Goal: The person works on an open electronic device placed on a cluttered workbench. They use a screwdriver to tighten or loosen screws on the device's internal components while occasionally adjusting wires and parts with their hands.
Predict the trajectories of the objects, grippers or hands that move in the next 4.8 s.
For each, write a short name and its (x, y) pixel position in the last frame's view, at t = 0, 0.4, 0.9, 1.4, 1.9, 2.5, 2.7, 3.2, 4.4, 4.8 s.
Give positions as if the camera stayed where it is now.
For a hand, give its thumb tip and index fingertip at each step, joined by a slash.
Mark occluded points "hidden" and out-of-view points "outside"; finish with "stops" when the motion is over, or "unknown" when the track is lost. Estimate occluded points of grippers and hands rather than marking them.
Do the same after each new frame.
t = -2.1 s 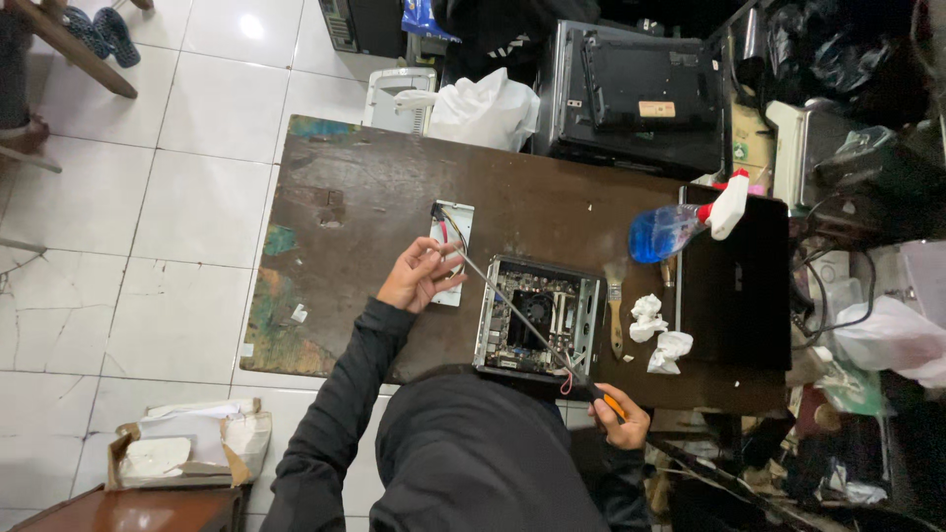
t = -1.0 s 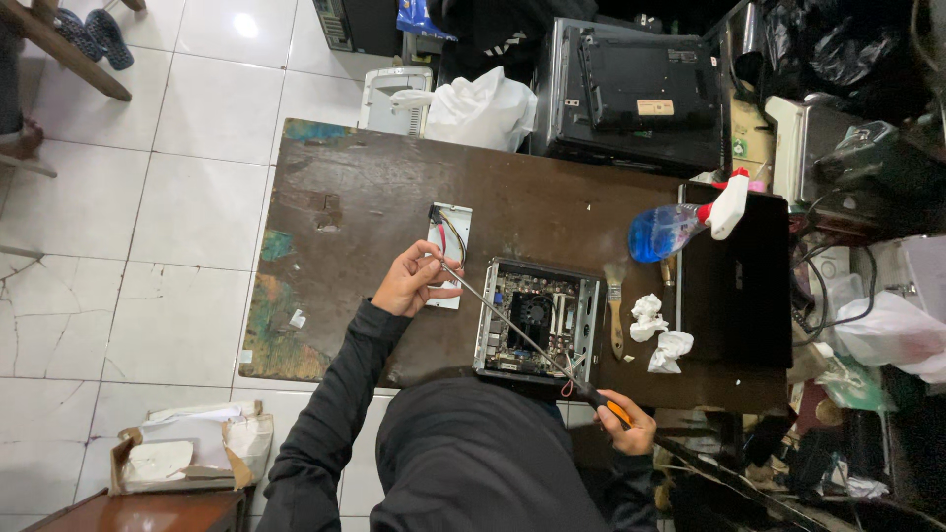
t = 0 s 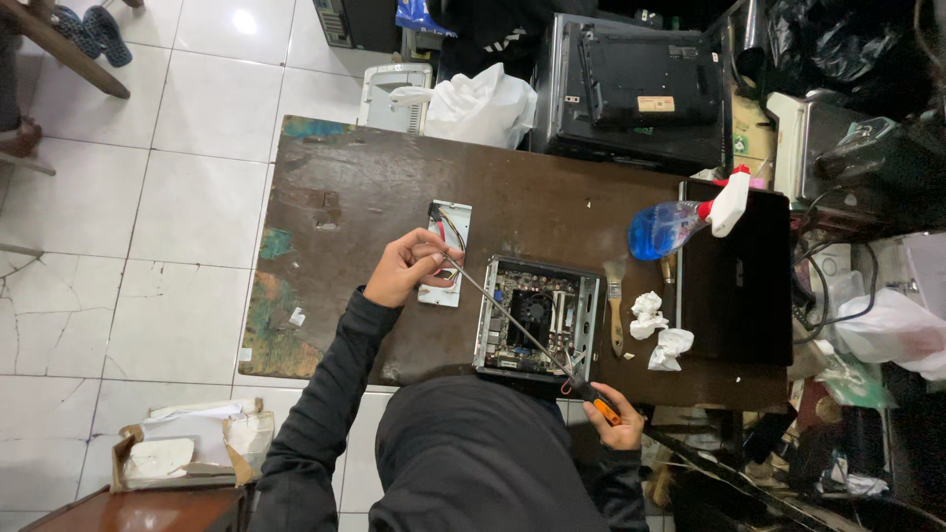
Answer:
long screwdriver with orange and black handle: (538, 344) (538, 346) (553, 344) (554, 347) (568, 354) (770, 359) (770, 360) (737, 358) (720, 332) (721, 322)
left hand: (443, 257)/(444, 253) (442, 259)/(444, 248) (454, 258)/(458, 250) (458, 261)/(461, 255) (443, 244)/(460, 232) (551, 303)/(552, 259) (565, 305)/(569, 256) (551, 297)/(563, 264) (575, 318)/(567, 279) (556, 333)/(557, 287)
right hand: (587, 403)/(595, 386) (586, 404)/(594, 388) (605, 406)/(611, 391) (605, 409)/(611, 393) (620, 415)/(634, 394) (827, 388)/(875, 391) (832, 387)/(880, 387) (784, 381)/(824, 380) (747, 349)/(785, 348) (746, 338)/(780, 335)

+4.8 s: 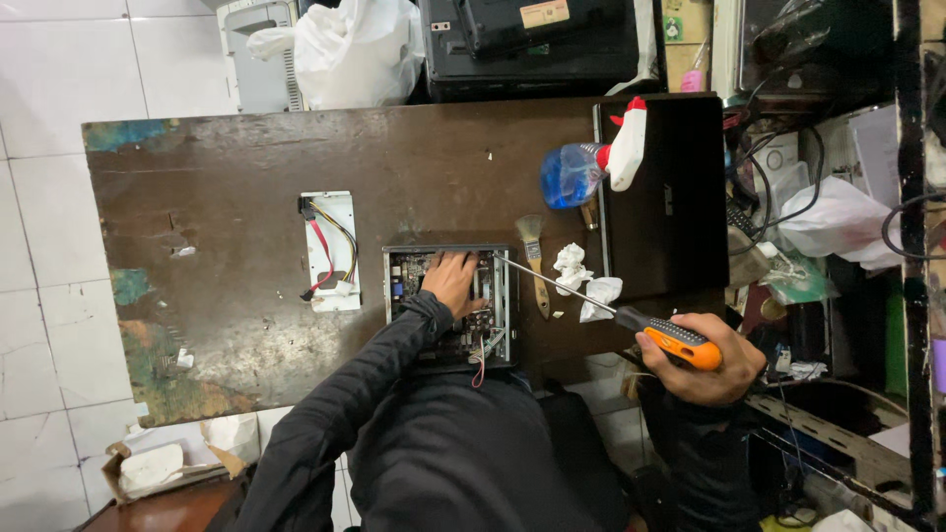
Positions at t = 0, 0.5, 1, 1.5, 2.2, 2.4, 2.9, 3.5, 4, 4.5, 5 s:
long screwdriver with orange and black handle: (615, 312) (609, 303) (601, 295) (594, 294) (573, 286) (566, 284) (560, 306) (541, 283) (528, 290) stops
right hand: (641, 328)/(676, 321) (639, 315)/(669, 312) (629, 298)/(661, 294) (618, 302)/(647, 294) (579, 302)/(613, 278) (588, 298)/(597, 267) (567, 333)/(586, 311) (555, 294)/(572, 271) (550, 318)/(545, 286) (558, 308)/(545, 280) (562, 289)/(551, 272)

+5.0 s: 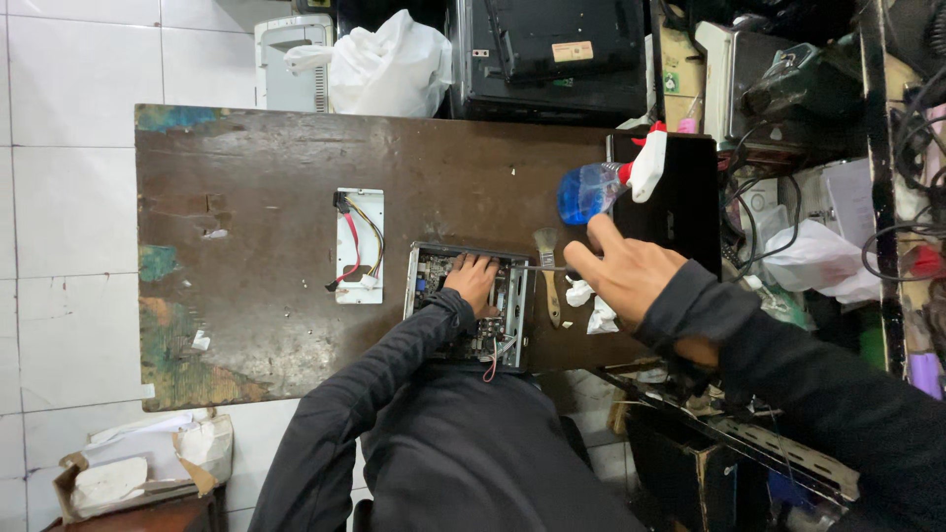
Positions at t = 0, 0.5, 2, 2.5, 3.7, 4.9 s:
long screwdriver with orange and black handle: (568, 269) (582, 261) (580, 259) (598, 259) stops
left hand: (494, 316)/(494, 261) (494, 315)/(495, 261) (582, 284)/(583, 237) (607, 270)/(598, 256) (602, 270)/(607, 233) (603, 277)/(598, 244)
right hand: (596, 276)/(588, 258) (598, 295)/(602, 248) (577, 251)/(621, 244) (616, 284)/(599, 240) (615, 271)/(598, 241) (599, 264)/(646, 256)

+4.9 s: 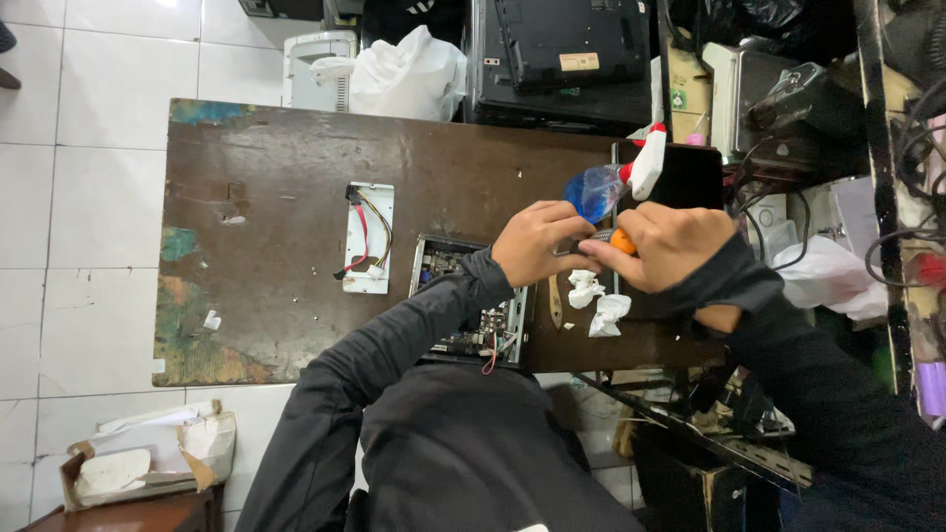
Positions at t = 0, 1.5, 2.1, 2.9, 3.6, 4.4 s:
left hand: (598, 266)/(593, 234) (592, 270)/(590, 239) (600, 273)/(603, 237) (591, 265)/(592, 225) (596, 267)/(594, 230) (494, 283)/(498, 264)
right hand: (591, 247)/(636, 241) (585, 259)/(642, 257) (605, 258)/(648, 252) (576, 246)/(629, 242) (580, 252)/(629, 243) (572, 251)/(594, 213)

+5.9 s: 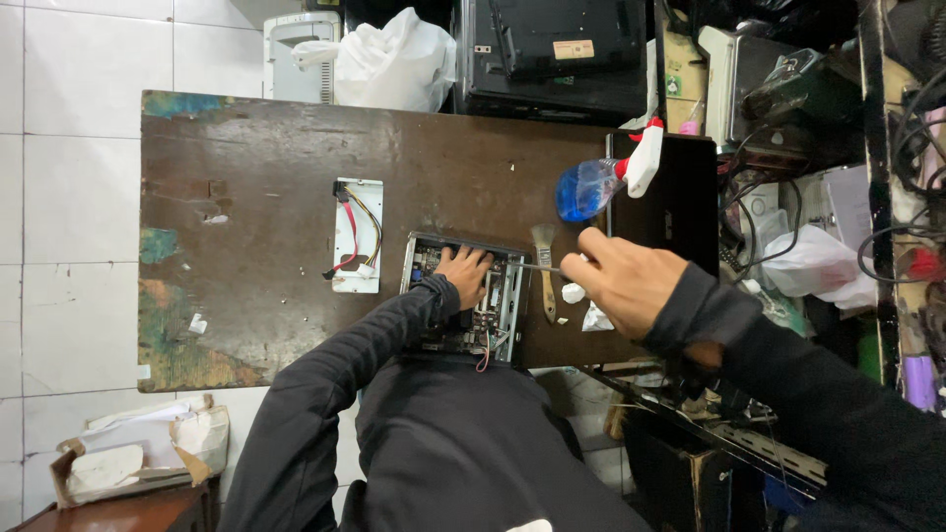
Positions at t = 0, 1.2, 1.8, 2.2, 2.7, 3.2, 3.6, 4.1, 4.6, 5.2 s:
long screwdriver with orange and black handle: (565, 269) (556, 261) (568, 263) (565, 260) (566, 265) (575, 261) (598, 265) (624, 282) (615, 264) (611, 257)
right hand: (589, 281)/(585, 274) (570, 257)/(587, 253) (565, 274)/(589, 243) (574, 251)/(600, 242) (571, 263)/(608, 250) (563, 276)/(590, 243) (586, 268)/(604, 258) (636, 276)/(652, 275) (625, 254)/(640, 256) (621, 242)/(635, 246)

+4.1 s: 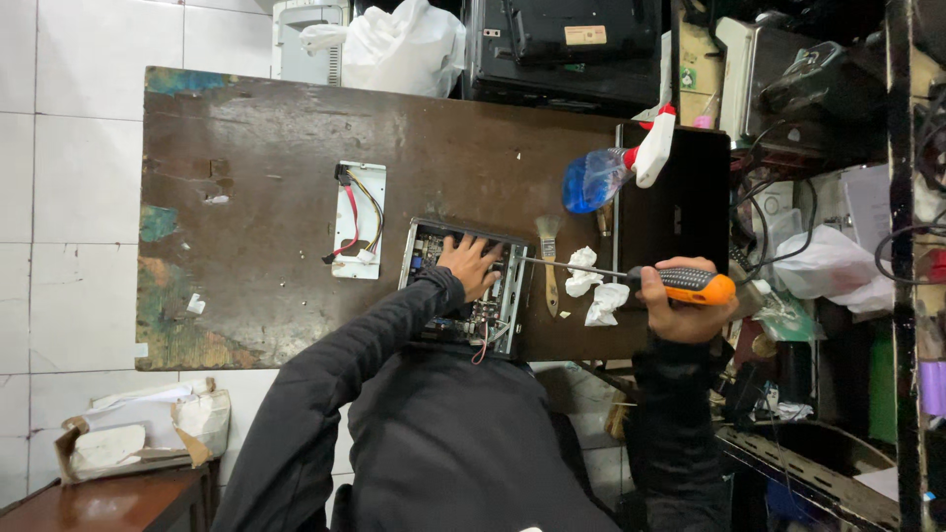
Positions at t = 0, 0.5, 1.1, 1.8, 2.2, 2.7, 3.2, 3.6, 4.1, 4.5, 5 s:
long screwdriver with orange and black handle: (631, 275) (623, 256) (619, 249) (613, 247) (600, 244) (582, 234) (564, 247) (553, 252) (557, 259) (552, 243) (575, 247)
right hand: (644, 269)/(660, 269) (633, 246)/(649, 249) (630, 234)/(644, 239) (622, 231)/(639, 236) (596, 236)/(615, 237) (577, 231)/(622, 195) (571, 252)/(568, 221) (556, 266)/(541, 228) (570, 284)/(588, 266) (560, 249)/(574, 225) (581, 248)/(596, 226)

